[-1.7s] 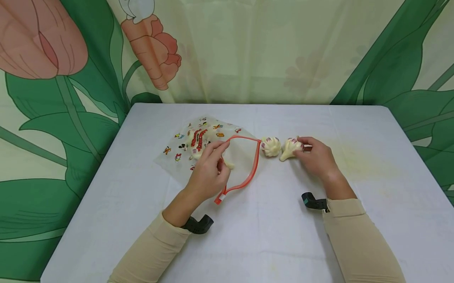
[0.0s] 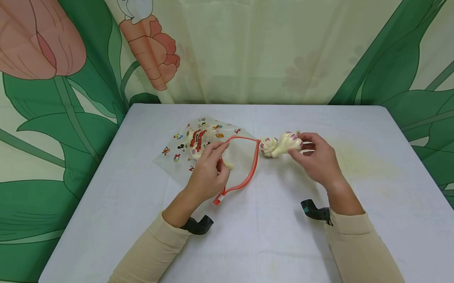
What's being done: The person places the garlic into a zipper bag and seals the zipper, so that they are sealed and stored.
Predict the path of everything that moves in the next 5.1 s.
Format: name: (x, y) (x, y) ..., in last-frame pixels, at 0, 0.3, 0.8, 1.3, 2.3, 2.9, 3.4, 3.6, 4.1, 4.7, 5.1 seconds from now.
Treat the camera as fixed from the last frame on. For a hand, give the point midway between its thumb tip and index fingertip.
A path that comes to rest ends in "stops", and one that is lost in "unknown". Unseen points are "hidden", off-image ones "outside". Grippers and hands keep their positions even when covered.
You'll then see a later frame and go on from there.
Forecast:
white garlic bulb with purple streaks: (289, 142) (283, 145) (267, 153) (249, 162) (241, 156) (242, 155) (240, 157) (238, 157) (234, 157) (226, 151) (226, 151)
right hand: (297, 143) (292, 146) (275, 155) (255, 162) (247, 157) (248, 157) (246, 159) (246, 161) (244, 158) (236, 161) (236, 162)

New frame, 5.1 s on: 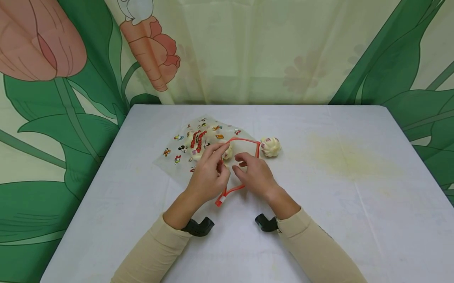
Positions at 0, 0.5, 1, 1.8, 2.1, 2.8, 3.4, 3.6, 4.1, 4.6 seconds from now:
white garlic bulb with purple streaks: (271, 147) (271, 147) (271, 147) (271, 146) (270, 146) (270, 145) (279, 146) (282, 148) (289, 154) (281, 162)
right hand: (237, 163) (254, 159) (279, 147) (277, 144) (274, 143) (271, 144) (280, 146) (284, 148) (293, 155) (285, 163)

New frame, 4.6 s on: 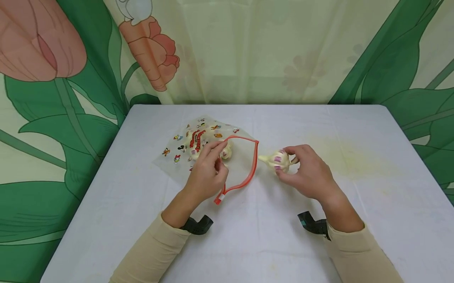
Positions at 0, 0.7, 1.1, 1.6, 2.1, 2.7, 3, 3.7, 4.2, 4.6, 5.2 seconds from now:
white garlic bulb with purple streaks: (279, 161) (246, 167) (240, 166) (232, 164) (229, 161) (227, 158) (225, 157) (223, 157) hidden hidden hidden
right hand: (283, 163) (250, 170) (242, 168) (235, 166) (233, 163) (233, 161) (231, 159) (225, 157) (231, 158) (240, 165) (245, 168)

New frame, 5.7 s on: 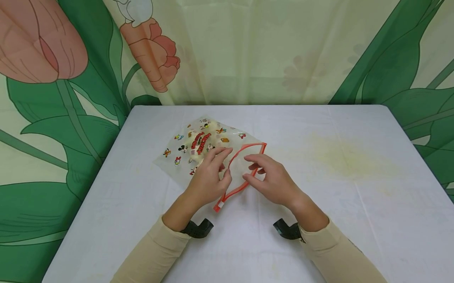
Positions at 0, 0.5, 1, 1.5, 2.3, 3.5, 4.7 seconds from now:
left hand: (233, 161) (232, 175) (223, 192) (221, 203) (220, 209) (219, 201) (215, 202)
right hand: (246, 168) (246, 172) (244, 177) (239, 183) (230, 193) (222, 199) (220, 200)

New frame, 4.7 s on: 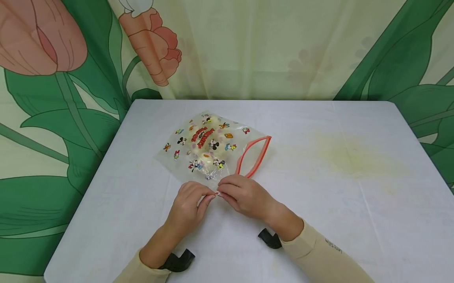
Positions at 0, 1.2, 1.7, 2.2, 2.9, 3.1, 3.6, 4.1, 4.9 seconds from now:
clear cartoon-print bag with red zipper: (210, 149) (211, 149) (212, 150) (212, 150) (213, 148) (213, 147) (216, 143) (220, 140) (219, 140)
left hand: (216, 198) (202, 187) (209, 192) (203, 188) (196, 182) (195, 182) (189, 176) stops
right hand: (221, 196) (239, 180) (239, 179) (246, 175) (258, 169) (259, 168) (267, 167) (277, 165) (278, 165)

